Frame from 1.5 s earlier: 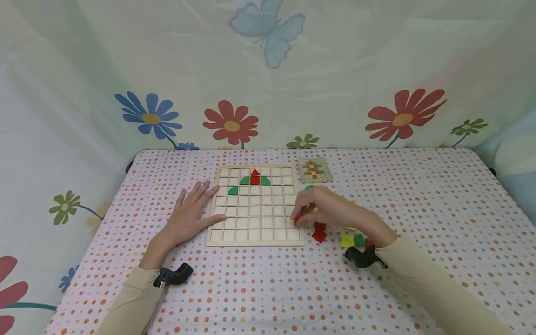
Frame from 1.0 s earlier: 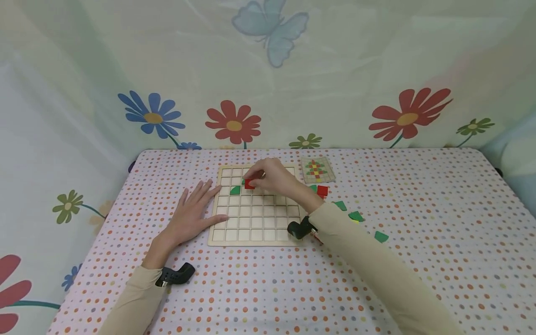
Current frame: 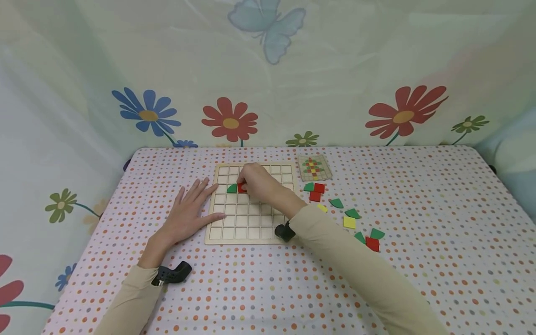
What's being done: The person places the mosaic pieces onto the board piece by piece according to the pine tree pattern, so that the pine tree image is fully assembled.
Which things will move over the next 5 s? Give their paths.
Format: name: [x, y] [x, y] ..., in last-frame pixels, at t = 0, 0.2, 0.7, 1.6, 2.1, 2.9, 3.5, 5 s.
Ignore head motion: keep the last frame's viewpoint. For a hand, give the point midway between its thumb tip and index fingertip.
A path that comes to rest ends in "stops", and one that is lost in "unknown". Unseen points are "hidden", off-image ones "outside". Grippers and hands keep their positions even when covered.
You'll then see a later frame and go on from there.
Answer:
yellow square tile: [349, 222] [349, 222] [349, 222] [349, 222] [349, 222] [349, 222] [351, 223] [255, 189]
right hand: [251, 185] [252, 185] [253, 186] [276, 209] [346, 231] [358, 227] [359, 227] [264, 186]

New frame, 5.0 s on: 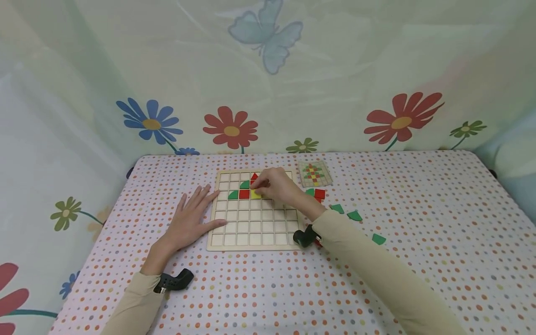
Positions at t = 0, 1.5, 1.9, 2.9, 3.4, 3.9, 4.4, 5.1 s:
red square tile: [318, 244] hidden hidden [319, 239] [318, 238] [318, 239] [278, 193] [265, 192]
right hand: [265, 191] [265, 192] [271, 199] [329, 243] [329, 242] [327, 243] [289, 197] [274, 189]

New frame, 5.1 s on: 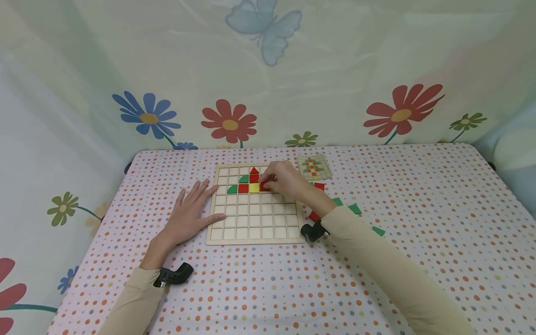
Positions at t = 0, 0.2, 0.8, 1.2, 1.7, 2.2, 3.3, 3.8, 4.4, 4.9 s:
green quarter-circle tile: [338, 201] [338, 201] [338, 201] [338, 201] [338, 201] [338, 201] [334, 202] [335, 202] [303, 193] [278, 186]
right hand: [274, 184] [274, 184] [273, 185] [273, 186] [284, 191] [346, 204] [345, 205] [345, 206] [316, 193] [289, 191]

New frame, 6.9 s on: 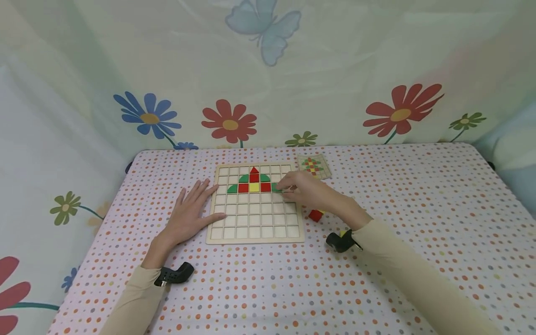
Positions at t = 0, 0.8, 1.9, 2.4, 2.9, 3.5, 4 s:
green quarter-circle tile: hidden [354, 208] [340, 197] [279, 186] [243, 197] stops
right hand: [292, 195] [362, 213] [347, 202] [289, 190] [255, 195] stops

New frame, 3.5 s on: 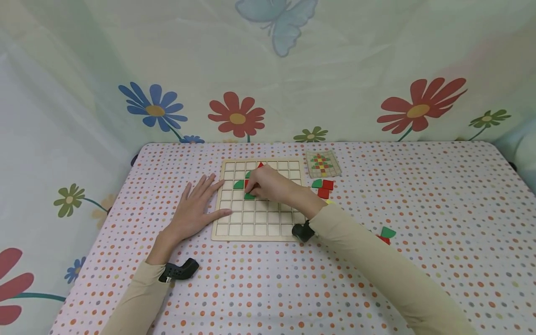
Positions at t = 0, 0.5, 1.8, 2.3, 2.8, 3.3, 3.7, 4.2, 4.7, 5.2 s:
red square tile: [324, 214] [324, 214] [324, 214] [324, 213] [323, 212] [322, 213] [322, 215] [322, 216] [322, 217] [300, 206]
right hand: [259, 194] [259, 195] [342, 220] [333, 216] [333, 216] [333, 216] [332, 219] [333, 220] [332, 221] [310, 209]

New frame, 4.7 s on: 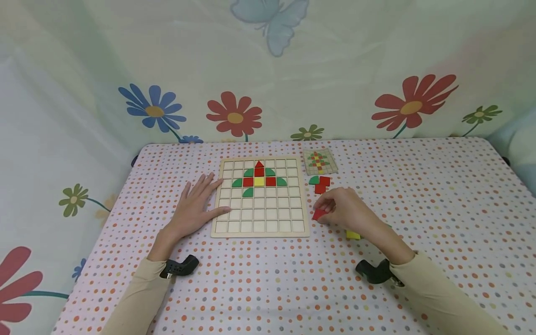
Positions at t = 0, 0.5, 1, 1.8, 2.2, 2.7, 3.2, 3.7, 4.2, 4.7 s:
red square tile: [318, 213] [296, 203] [260, 190] stops
green quarter-circle tile: [385, 226] [385, 226] [385, 226] [385, 226] [385, 226] [385, 226] [385, 226] [381, 224] [382, 225] [349, 200]
right hand: [328, 217] [307, 205] [270, 188] [267, 190] [269, 191] [299, 206] [390, 230] [393, 228] [392, 228] [355, 208]

